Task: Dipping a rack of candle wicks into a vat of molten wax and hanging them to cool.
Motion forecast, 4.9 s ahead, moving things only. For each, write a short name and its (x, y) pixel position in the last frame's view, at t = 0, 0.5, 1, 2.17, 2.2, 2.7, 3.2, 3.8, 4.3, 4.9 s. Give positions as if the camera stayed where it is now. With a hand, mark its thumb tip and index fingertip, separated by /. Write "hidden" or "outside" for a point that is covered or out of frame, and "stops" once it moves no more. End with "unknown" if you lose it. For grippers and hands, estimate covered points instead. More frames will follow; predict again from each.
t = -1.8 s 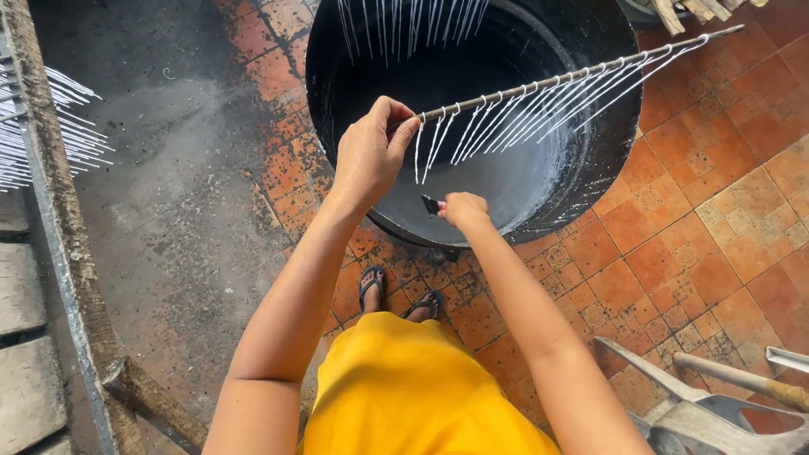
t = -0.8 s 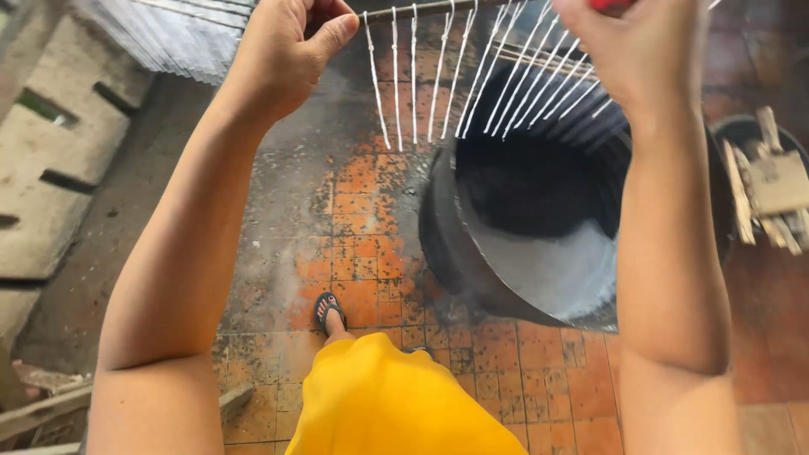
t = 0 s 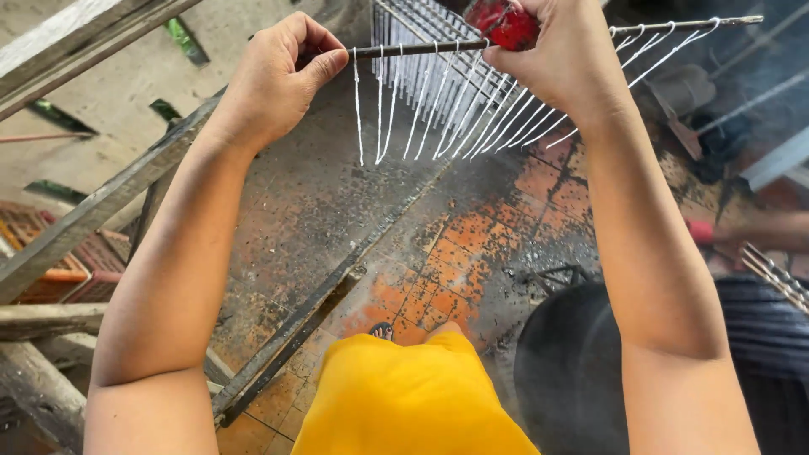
stick with hanging white candle wicks: (531, 40) outside (387, 36) (414, 75) (414, 74) (419, 71) stops
red-handled metal scraper: (506, 25) outside outside (519, 98) (519, 99) (515, 103) (485, 70) (370, 87) (378, 80) (374, 115)
left hand: (344, 55)/(337, 61) outside outside outside outside outside (428, 61)/(434, 59) (373, 95)/(365, 96) (377, 90)/(373, 90) (373, 124)/(371, 122)
right hand: (479, 54)/(491, 32) outside outside (497, 101)/(501, 103) (496, 101)/(501, 103) (495, 103)/(503, 107) (486, 66)/(466, 79) (433, 73)/(440, 54) (439, 74)/(449, 52) (450, 70)/(454, 61)

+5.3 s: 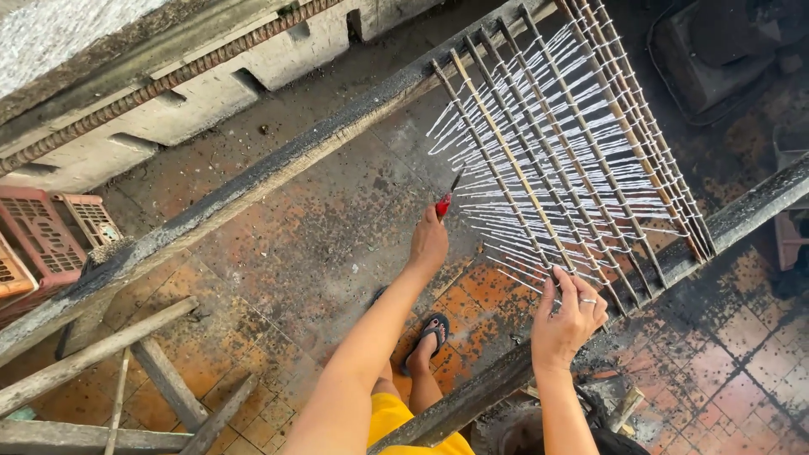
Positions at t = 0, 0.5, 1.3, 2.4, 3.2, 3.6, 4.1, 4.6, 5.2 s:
red-handled metal scraper: (442, 206) (412, 216) (419, 186) (405, 194) (375, 303) (392, 313) (394, 354) outside outside
left hand: (442, 222)/(433, 205) (414, 232)/(403, 220) (415, 202)/(410, 193) (401, 217)/(394, 201) (380, 331)/(365, 314) (393, 343)/(381, 321) (399, 390)/(385, 364) outside outside
right hand: (550, 279)/(557, 269) (561, 289)/(569, 281) (555, 291)/(562, 282) (585, 335)/(604, 330) (603, 346)/(613, 346) (606, 351)/(612, 353) (607, 368)/(621, 369) outside outside

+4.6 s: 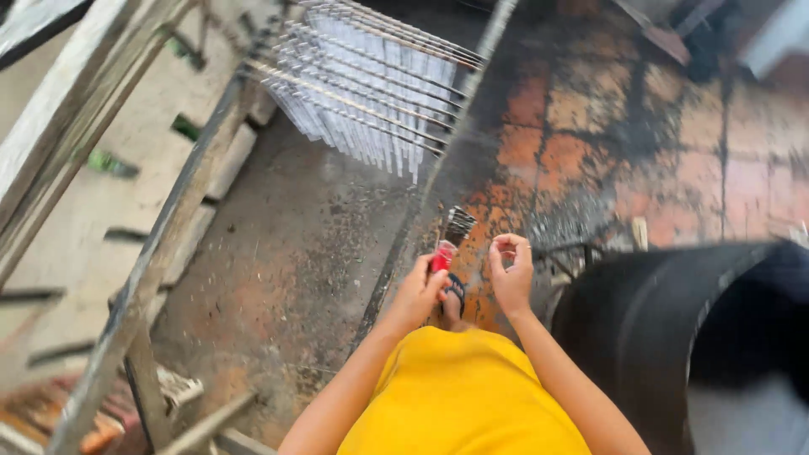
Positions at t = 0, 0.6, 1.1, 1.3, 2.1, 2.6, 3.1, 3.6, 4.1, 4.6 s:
red-handled metal scraper: (444, 255) outside outside outside outside outside outside outside outside outside
left hand: (442, 270)/(442, 258) outside outside outside outside outside outside outside (808, 435)/(794, 415) outside
right hand: (495, 246)/(500, 242) outside outside outside outside outside outside outside outside outside

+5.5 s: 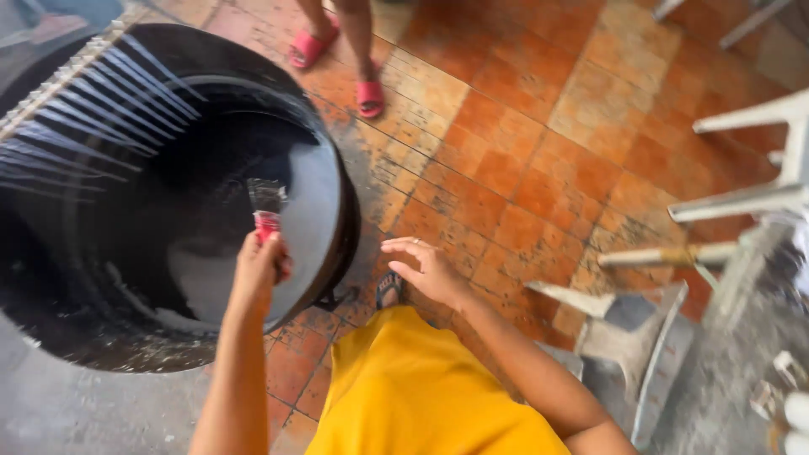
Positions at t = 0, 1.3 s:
red-handled metal scraper: (267, 224) (254, 184)
left hand: (276, 235)/(278, 241) (260, 190)/(270, 195)
right hand: (391, 264)/(383, 251) (321, 152)/(316, 146)

